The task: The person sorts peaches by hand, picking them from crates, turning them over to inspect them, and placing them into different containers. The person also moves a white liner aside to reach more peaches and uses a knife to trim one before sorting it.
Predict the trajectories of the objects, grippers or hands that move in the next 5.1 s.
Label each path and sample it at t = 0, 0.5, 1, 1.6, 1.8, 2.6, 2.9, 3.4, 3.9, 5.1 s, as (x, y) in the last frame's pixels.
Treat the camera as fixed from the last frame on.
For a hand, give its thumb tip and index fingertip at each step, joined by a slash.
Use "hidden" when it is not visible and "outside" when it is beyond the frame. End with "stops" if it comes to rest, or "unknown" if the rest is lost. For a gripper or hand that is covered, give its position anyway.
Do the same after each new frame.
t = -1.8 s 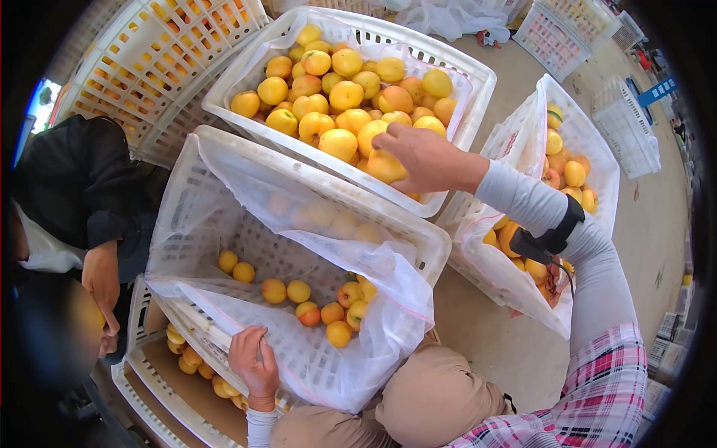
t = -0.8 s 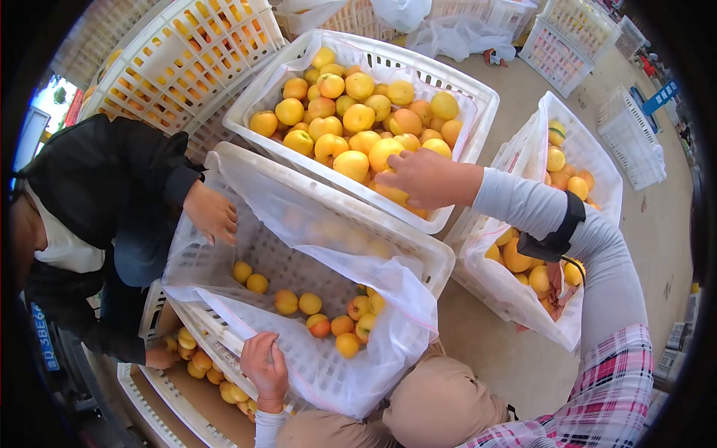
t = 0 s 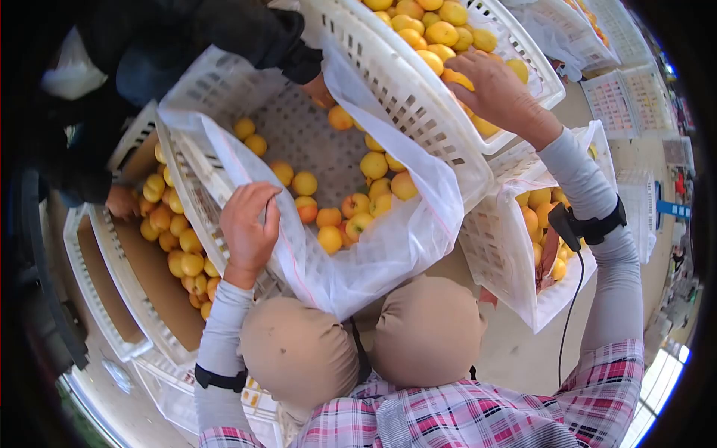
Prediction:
yellow-orange peach: hidden hidden hidden (303, 165) (283, 157) (193, 233) (153, 264) (171, 238) (170, 238) hidden
left hand: (270, 202)/(273, 191) (272, 205)/(271, 196) (273, 200)/(271, 194) (269, 193)/(267, 181) (258, 179)/(294, 167) (182, 243)/(195, 202) (157, 259)/(153, 251) (171, 238)/(162, 236) (173, 237)/(157, 236) (243, 172)/(254, 149)
right hand: (452, 87)/(452, 71) (335, 178)/(332, 171) (360, 242)/(352, 232) (304, 133)/(293, 167) (296, 174)/(282, 126) (283, 199)/(263, 151) (320, 193)/(303, 162) (341, 180)/(347, 165) (355, 223)/(356, 210) (278, 133)/(283, 190)

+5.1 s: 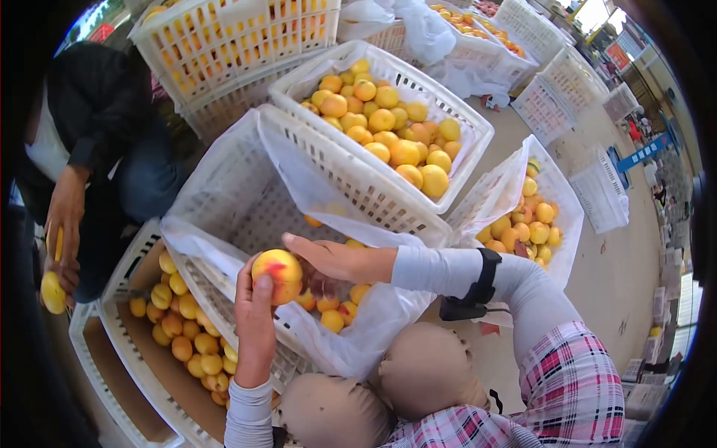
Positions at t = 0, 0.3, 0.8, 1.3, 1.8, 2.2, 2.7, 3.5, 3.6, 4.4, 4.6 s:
yellow peach with red blotch: (277, 277) (342, 195) (446, 116) (441, 122) (416, 128) (418, 125) (439, 132) stops
left hand: (265, 273)/(265, 256) (321, 219)/(311, 201) (272, 301)/(269, 280) (284, 289)/(285, 277) (286, 290)/(286, 279) (286, 289)/(288, 279) (286, 289)/(287, 280) (286, 288)/(286, 280) (287, 289)/(287, 280) (361, 186)/(368, 167) (418, 133)/(422, 117)
right hand: (284, 241)/(293, 283) (325, 230)/(329, 193) (434, 128)/(446, 115) (436, 135)/(445, 116) (412, 141)/(421, 132) (411, 140)/(421, 129) (415, 104)/(413, 108) (401, 134)/(410, 124) (403, 135)/(410, 120) (409, 111)/(412, 117) (412, 108)/(411, 116)

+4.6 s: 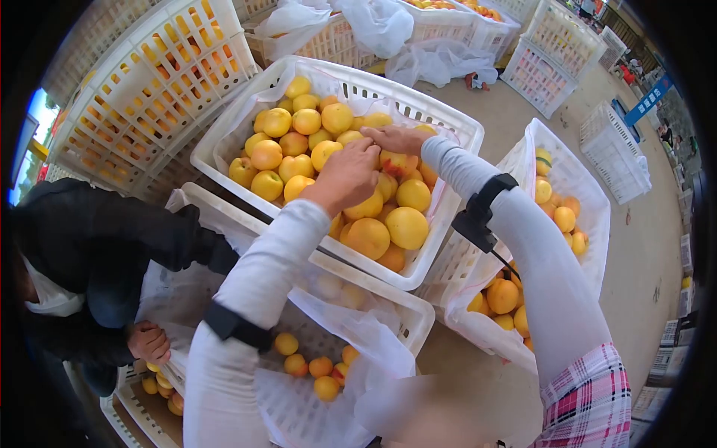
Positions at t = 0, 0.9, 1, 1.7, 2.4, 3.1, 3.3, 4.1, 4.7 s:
orange-red peach: hidden hidden hidden (295, 364) (295, 364) (264, 360) (238, 375) outside hidden
yellow peach with orange blush: hidden hidden hidden hidden hidden hidden hidden (285, 336) (185, 438)
left hand: (371, 169)/(374, 142) (365, 170)/(374, 145) (363, 176)/(367, 147) (225, 431)/(216, 417) (275, 444)/(272, 432) (273, 444)/(267, 434) (272, 444)/(264, 434) outside outside/(195, 426)
right hand: (360, 131)/(369, 135) (390, 159)/(395, 138) (396, 161)/(395, 137) (393, 161)/(380, 127) (282, 365)/(278, 355) (275, 367)/(247, 349) (253, 393)/(225, 366) (292, 350)/(286, 328) (189, 447)/(177, 415)

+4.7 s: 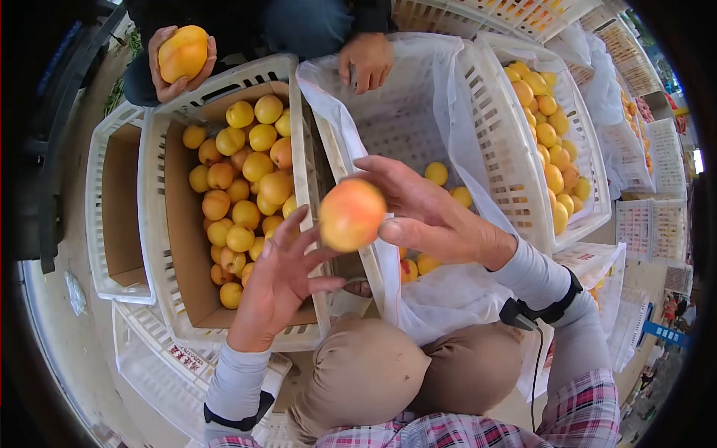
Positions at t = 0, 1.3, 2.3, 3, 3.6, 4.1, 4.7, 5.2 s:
yellow peach with orange blush: (351, 214) (251, 274) (236, 348) (217, 333) (263, 286) (422, 232) (478, 231) (532, 201)
golden yellow peach: hidden (418, 137) (259, 237) (208, 267) stops
left hand: (276, 238)/(307, 211) (230, 275)/(247, 256) (244, 363)/(228, 330) (220, 346)/(215, 319) (246, 309)/(272, 274) (427, 265)/(408, 186) (369, 223)/(366, 180) (341, 243)/(343, 239)
right hand: (384, 231)/(361, 176) (423, 122)/(397, 126) (241, 286)/(221, 235) (211, 307)/(211, 280) (298, 315)/(265, 243) (439, 272)/(447, 203) (486, 262)/(482, 199) (550, 200)/(524, 189)

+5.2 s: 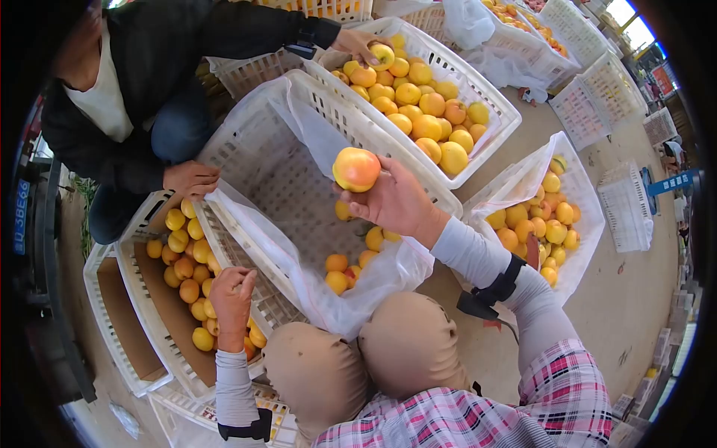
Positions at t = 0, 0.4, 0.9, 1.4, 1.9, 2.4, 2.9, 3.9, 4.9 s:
yellow peach with orange blush: (356, 169) (347, 181) (304, 210) (306, 216) (314, 214) (393, 176) (486, 108) (444, 71) (442, 71)
left hand: (249, 277)/(251, 273) (229, 245)/(226, 237) (287, 214)/(290, 200) (279, 232)/(289, 214) (279, 253)/(278, 250) (247, 283)/(237, 269) (234, 299)/(224, 289) (254, 286)/(230, 290) (249, 291)/(228, 291)
right hand: (374, 156)/(342, 166) (364, 182)/(349, 164) (319, 232)/(308, 180) (319, 238)/(307, 190) (330, 206)/(310, 197) (402, 178)/(391, 158) (479, 116)/(492, 99) (449, 64)/(437, 76) (442, 80)/(446, 66)

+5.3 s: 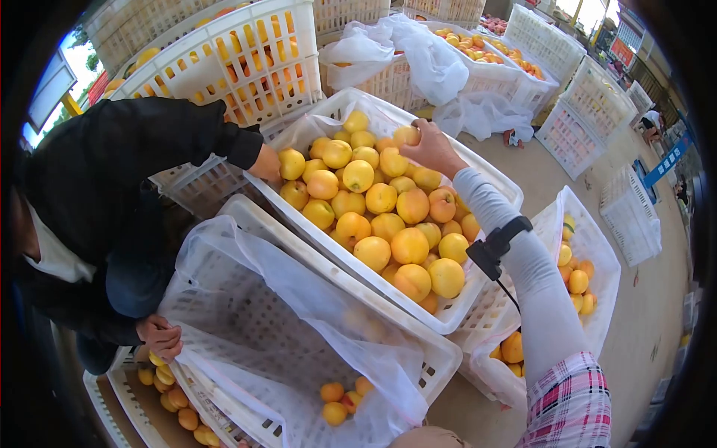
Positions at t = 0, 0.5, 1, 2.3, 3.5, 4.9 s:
yellow peach with orange blush: (407, 138) (357, 133) (340, 130) stops
left hand: (245, 440)/(226, 434) (244, 444)/(226, 435) (246, 442)/(229, 434) (239, 438)/(227, 431) outside outside
right hand: (405, 150)/(414, 127) (351, 130)/(362, 128) (348, 127)/(349, 124) (410, 325)/(404, 295) (475, 403)/(481, 381) (485, 395)/(505, 367)

